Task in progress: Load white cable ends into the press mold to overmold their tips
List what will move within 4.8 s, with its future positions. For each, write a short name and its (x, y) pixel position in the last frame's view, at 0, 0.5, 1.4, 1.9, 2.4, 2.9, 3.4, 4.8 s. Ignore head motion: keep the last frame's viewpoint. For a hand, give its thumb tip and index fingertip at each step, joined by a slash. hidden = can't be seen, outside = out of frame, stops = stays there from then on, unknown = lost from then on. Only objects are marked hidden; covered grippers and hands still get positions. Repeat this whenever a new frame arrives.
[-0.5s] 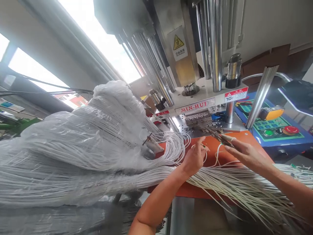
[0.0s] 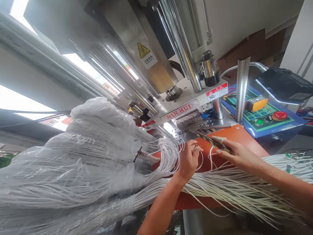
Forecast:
metal mold insert bar: (211, 140) (212, 141) (209, 142) (208, 142) (208, 141) (208, 141) (204, 138) (190, 117)
pair of white cables: (205, 158) (206, 159) (206, 159) (206, 158) (205, 158) (206, 158) (204, 157) (192, 139)
left hand: (199, 149)/(199, 142) (204, 150)/(208, 148) (203, 148)/(205, 147) (202, 148)/(205, 147) (202, 148)/(205, 147) (203, 148)/(205, 146) (201, 145)/(202, 143) (186, 120)/(183, 113)
right hand: (216, 150)/(212, 138) (219, 152)/(211, 138) (222, 156)/(211, 139) (224, 154)/(211, 139) stops

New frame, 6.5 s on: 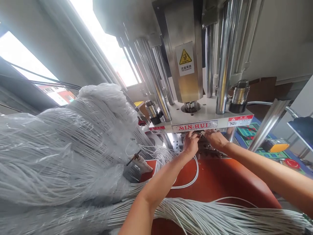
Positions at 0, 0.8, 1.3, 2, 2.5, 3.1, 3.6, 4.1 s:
metal mold insert bar: (202, 134) (196, 135) (194, 136) (192, 135) (191, 134) (191, 134) stops
pair of white cables: (197, 170) (199, 168) (199, 167) (200, 168) (202, 168) stops
left hand: (197, 141)/(202, 140) (189, 140)/(188, 133) (188, 142)/(191, 142) (187, 141)/(193, 136) stops
right hand: (212, 139)/(204, 135) (206, 139)/(196, 133) unknown

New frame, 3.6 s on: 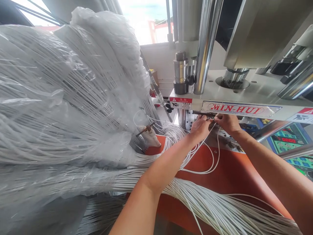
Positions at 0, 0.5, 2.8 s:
pair of white cables: (215, 155) (216, 155) (209, 151)
left hand: (207, 125)/(212, 121) (208, 125)/(212, 121) (210, 118)/(209, 119)

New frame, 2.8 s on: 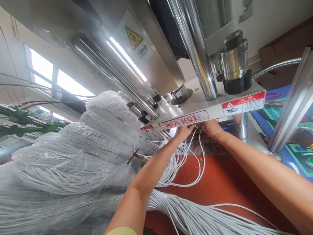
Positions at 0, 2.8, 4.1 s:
pair of white cables: (202, 160) (206, 161) (196, 175)
left hand: (193, 126)/(192, 128) (191, 130)/(194, 128) (195, 154)/(192, 133)
right hand: (198, 124)/(197, 123) (209, 126)/(212, 126) unknown

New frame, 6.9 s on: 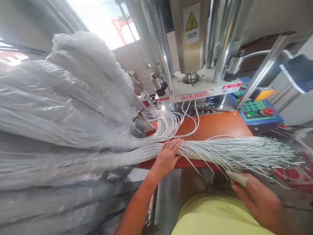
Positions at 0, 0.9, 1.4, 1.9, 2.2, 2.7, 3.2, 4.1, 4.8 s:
large bundle of white cables: (215, 150) (200, 147) (209, 148) (216, 145) (229, 143) stops
small bunch of white cables: hidden hidden hidden (191, 136) (192, 134) (189, 134) (209, 136) (210, 146) (220, 165)
left hand: (179, 154)/(183, 140) (161, 154)/(161, 146) (175, 160)/(172, 142) (189, 137)/(189, 138) (187, 134)/(186, 136) (183, 135)/(184, 138) (183, 143)/(185, 144) (189, 157)/(187, 157) (237, 144)/(237, 149)
right hand: (231, 185)/(229, 179) (233, 148)/(221, 138) unknown

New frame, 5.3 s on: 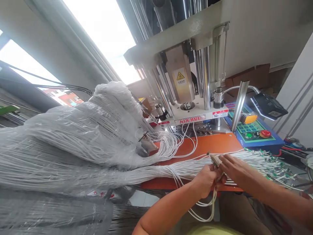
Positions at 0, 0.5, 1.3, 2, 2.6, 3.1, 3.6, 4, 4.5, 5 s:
metal mold insert bar: hidden hidden (209, 128) (216, 151) (216, 152) stops
small bunch of white cables: (213, 193) (210, 195) (198, 181) (204, 191) (206, 194) (206, 188) (205, 185) (206, 189) (209, 189) (210, 187)
left hand: (224, 167)/(224, 174) (217, 167)/(218, 176) (203, 156)/(199, 160) (215, 170)/(220, 169) (219, 170)/(223, 169) (209, 155)/(210, 155) (208, 155)/(207, 151) (214, 161)/(215, 158) (213, 164)/(218, 161) (216, 163)/(219, 160)
right hand: (231, 169)/(214, 160) (215, 166)/(202, 157) (217, 132)/(212, 129) (228, 163)/(219, 154) (227, 165)/(218, 152) (222, 167)/(219, 154) (221, 167)/(219, 154) (222, 166)/(219, 154) (221, 166)/(219, 159) (221, 166)/(218, 156)

